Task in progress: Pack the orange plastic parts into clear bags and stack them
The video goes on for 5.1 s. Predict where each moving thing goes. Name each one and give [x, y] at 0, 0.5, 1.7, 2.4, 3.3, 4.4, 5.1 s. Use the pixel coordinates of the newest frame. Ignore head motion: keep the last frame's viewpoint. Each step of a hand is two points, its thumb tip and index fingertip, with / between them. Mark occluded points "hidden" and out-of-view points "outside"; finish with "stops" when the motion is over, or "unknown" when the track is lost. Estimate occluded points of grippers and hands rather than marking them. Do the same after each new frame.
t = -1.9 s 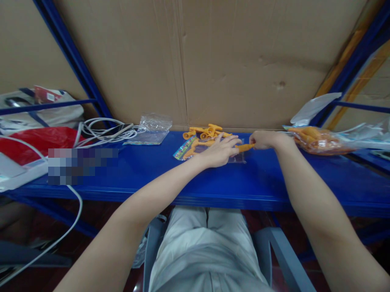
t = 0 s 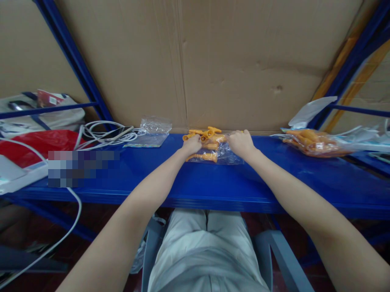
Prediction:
orange plastic nozzle part: [216, 144] [219, 148] [213, 151] [215, 151] [210, 149] stops
left hand: [200, 141]/[201, 141] [199, 142]/[201, 143] [195, 145]/[193, 144] [199, 142]/[199, 145] [196, 140]/[193, 143] [203, 142]/[202, 144] [208, 139]/[212, 141]
right hand: [230, 139]/[229, 141] [232, 147]/[229, 148] [223, 154]/[225, 153] [227, 152]/[227, 152] [219, 149]/[219, 145] [215, 152]/[218, 155] [216, 156]/[211, 155]

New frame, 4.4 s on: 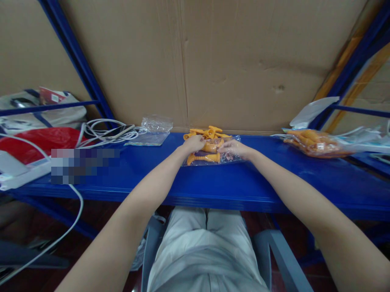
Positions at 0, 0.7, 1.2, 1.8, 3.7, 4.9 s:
orange plastic nozzle part: [224, 136] [224, 136] [224, 136] [224, 136] [225, 137] [250, 145]
left hand: [204, 141]/[203, 143] [209, 138]/[212, 140] [214, 141]/[216, 142] stops
right hand: [216, 151]/[218, 154] [217, 155]/[211, 154] [216, 156]/[210, 154] [217, 157]/[213, 156] [231, 135]/[228, 139] [260, 144]/[250, 144]

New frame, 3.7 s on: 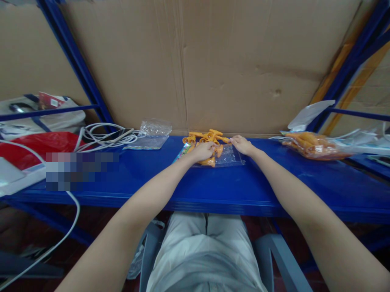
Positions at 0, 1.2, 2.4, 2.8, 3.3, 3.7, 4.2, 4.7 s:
orange plastic nozzle part: [224, 140] [249, 148] [216, 154] [210, 154] [209, 150] hidden hidden hidden
left hand: [213, 147]/[217, 146] [213, 147]/[216, 146] [195, 141]/[190, 148] [195, 140]/[190, 148] [195, 137]/[192, 141] [206, 143]/[208, 142] [206, 138]/[209, 137] [209, 140]/[212, 142]
right hand: [230, 138]/[227, 142] [259, 147]/[249, 147] [223, 158]/[227, 160] [220, 154]/[215, 153] [218, 153]/[218, 150] [229, 152]/[226, 151] [228, 157]/[224, 156] [226, 159]/[220, 157]

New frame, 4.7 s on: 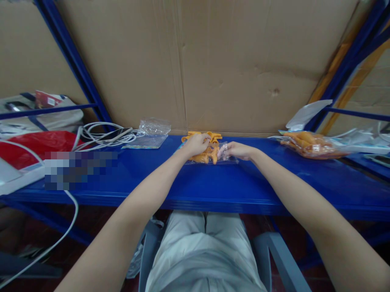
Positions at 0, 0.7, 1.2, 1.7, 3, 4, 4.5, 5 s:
clear plastic bag with printed header: [208, 155] [208, 153] [201, 154] [200, 154] [201, 155] [208, 154] stops
orange plastic nozzle part: [215, 136] [215, 136] [215, 136] [223, 142] [244, 150] [243, 150] [243, 150] [240, 151]
left hand: [208, 139]/[211, 141] [206, 142]/[207, 144] [196, 144]/[197, 145] [199, 144]/[197, 144] [199, 141]/[201, 143] [209, 143]/[212, 143] [196, 139]/[195, 139] [193, 143]/[185, 142]
right hand: [225, 158]/[219, 156] [230, 141]/[224, 141] unknown

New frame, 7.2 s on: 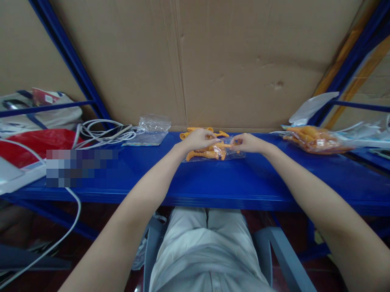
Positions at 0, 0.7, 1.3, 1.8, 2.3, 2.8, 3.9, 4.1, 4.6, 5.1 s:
clear plastic bag with printed header: [212, 152] [213, 151] [210, 152] [209, 151] [208, 150] [212, 158] stops
left hand: [217, 139]/[216, 141] [217, 141]/[218, 144] [214, 140]/[215, 145] [198, 129]/[200, 130] [201, 136]/[203, 139] [200, 133]/[197, 141] [204, 142]/[203, 141] [199, 141]/[200, 139] [197, 146]/[201, 144] [199, 138]/[206, 142]
right hand: [229, 148]/[231, 148] [221, 152]/[218, 148] [219, 155]/[216, 147] [220, 153]/[221, 150] [224, 134]/[224, 151] [233, 137]/[234, 139] [227, 142]/[231, 141] [229, 144]/[232, 142] [230, 146]/[231, 144] [223, 140]/[235, 145]

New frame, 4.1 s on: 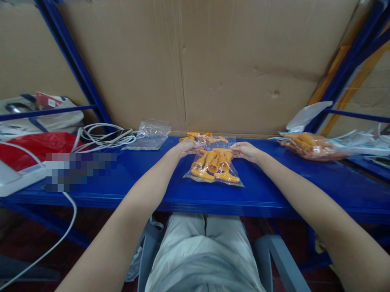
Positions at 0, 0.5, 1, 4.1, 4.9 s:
clear plastic bag with printed header: [213, 165] [214, 165] [212, 165] [310, 139] hidden
left hand: [199, 146]/[199, 144] [196, 151]/[200, 149] [199, 143]/[206, 147] [203, 142]/[209, 140] [203, 150]/[205, 149]
right hand: [228, 149]/[231, 148] [229, 152]/[230, 149] [222, 145]/[234, 151] [334, 124]/[366, 124] unknown

